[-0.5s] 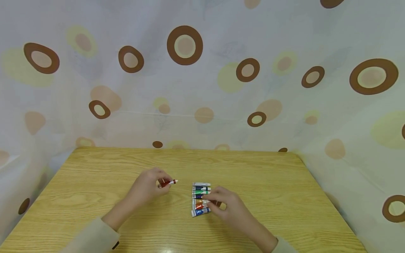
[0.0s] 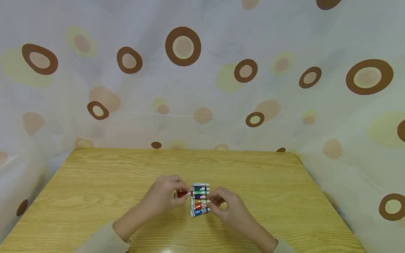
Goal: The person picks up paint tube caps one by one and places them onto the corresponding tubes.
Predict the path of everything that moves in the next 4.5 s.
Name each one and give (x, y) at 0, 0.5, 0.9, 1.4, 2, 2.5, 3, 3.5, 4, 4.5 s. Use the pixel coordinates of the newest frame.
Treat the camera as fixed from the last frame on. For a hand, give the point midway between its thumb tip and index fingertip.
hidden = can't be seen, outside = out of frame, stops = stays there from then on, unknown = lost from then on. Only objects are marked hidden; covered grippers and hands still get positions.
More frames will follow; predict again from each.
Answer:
dark red paint tube with white cap: (184, 194) (197, 202) (199, 203) stops
left hand: (193, 192) (205, 201) (208, 202) (208, 203) (208, 203) stops

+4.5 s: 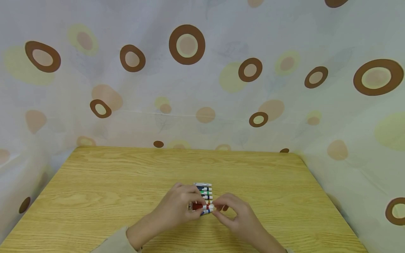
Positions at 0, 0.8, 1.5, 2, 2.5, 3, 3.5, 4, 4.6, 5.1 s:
dark red paint tube with white cap: (200, 207) (203, 208) (203, 208) (204, 209) (204, 209) (205, 210) (206, 210) (205, 215) stops
left hand: (208, 206) (211, 207) (212, 207) (212, 208) (213, 208) (213, 208) (213, 209) (211, 213) (210, 214) (209, 216)
right hand: (216, 206) (217, 207) (218, 208) (218, 208) (219, 209) (220, 208) (220, 208) (222, 210) (230, 204) (234, 199)

